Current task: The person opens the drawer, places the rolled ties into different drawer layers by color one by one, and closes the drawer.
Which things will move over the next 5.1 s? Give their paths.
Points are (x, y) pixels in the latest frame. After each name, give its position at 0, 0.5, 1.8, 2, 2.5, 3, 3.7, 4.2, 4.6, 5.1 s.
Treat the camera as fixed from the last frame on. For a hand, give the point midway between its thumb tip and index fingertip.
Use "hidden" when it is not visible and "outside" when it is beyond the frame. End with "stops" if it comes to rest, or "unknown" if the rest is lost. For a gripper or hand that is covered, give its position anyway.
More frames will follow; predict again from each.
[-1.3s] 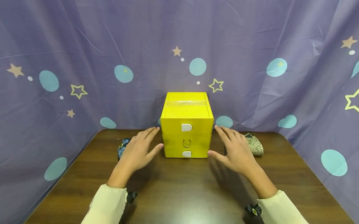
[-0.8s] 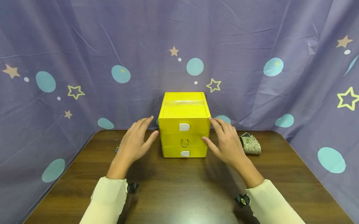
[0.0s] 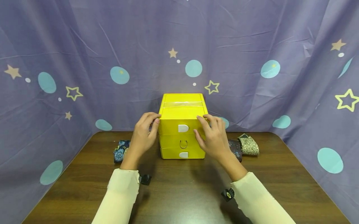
yellow drawer with white handle: (183, 128) (183, 128) (184, 128) (184, 128) (184, 129) (184, 130) (184, 133) (183, 135) (184, 136) (183, 139)
right hand: (192, 124) (178, 127) (176, 128) (176, 128) (176, 130) (176, 133) (175, 138) (175, 142) (175, 146) (175, 149)

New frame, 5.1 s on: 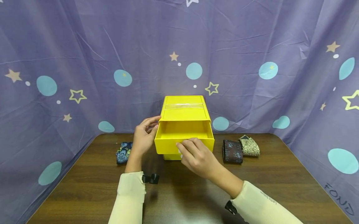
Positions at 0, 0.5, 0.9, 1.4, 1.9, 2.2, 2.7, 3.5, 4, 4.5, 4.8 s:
yellow drawer with white handle: (185, 138) (184, 139) (184, 142) (183, 145) stops
right hand: (176, 148) (176, 152) (175, 157) (174, 164) (174, 167) (175, 169) (175, 171) (209, 144) (233, 130) (241, 139) (243, 147)

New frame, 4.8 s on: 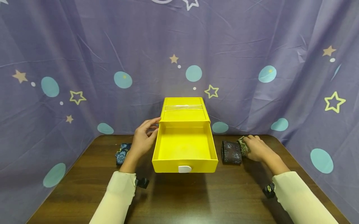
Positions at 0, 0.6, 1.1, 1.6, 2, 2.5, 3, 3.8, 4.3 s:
rolled gold patterned tie: (245, 146) (245, 146) (249, 142) (252, 132) (250, 120) (241, 110) (223, 104) (193, 117) (183, 132)
right hand: (241, 148) (240, 147) (245, 142) (248, 132) (247, 119) (239, 109) (222, 104) (198, 114) (187, 129)

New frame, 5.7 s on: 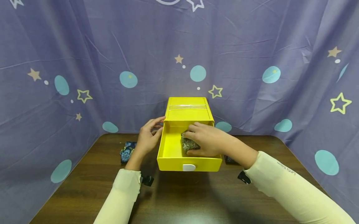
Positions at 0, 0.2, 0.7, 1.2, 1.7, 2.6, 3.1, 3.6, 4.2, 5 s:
right hand: (181, 146) (182, 145) (182, 141) (177, 151) (172, 168) (179, 170) (179, 169) (179, 164) (180, 158) (181, 152)

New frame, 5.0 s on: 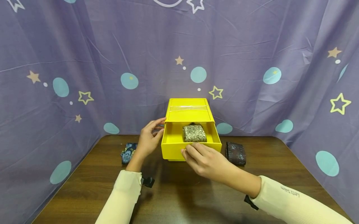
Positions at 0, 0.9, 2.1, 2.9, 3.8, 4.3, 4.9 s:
yellow drawer with white handle: (191, 141) (191, 138) (190, 134) (190, 132) stops
right hand: (182, 152) (181, 145) (179, 137) (181, 134) (180, 131) stops

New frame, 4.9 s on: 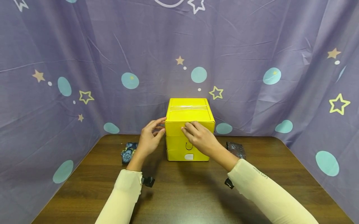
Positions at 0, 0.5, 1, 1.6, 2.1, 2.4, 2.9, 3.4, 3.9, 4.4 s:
right hand: (180, 129) (180, 129) (179, 133) (179, 144) (180, 148) stops

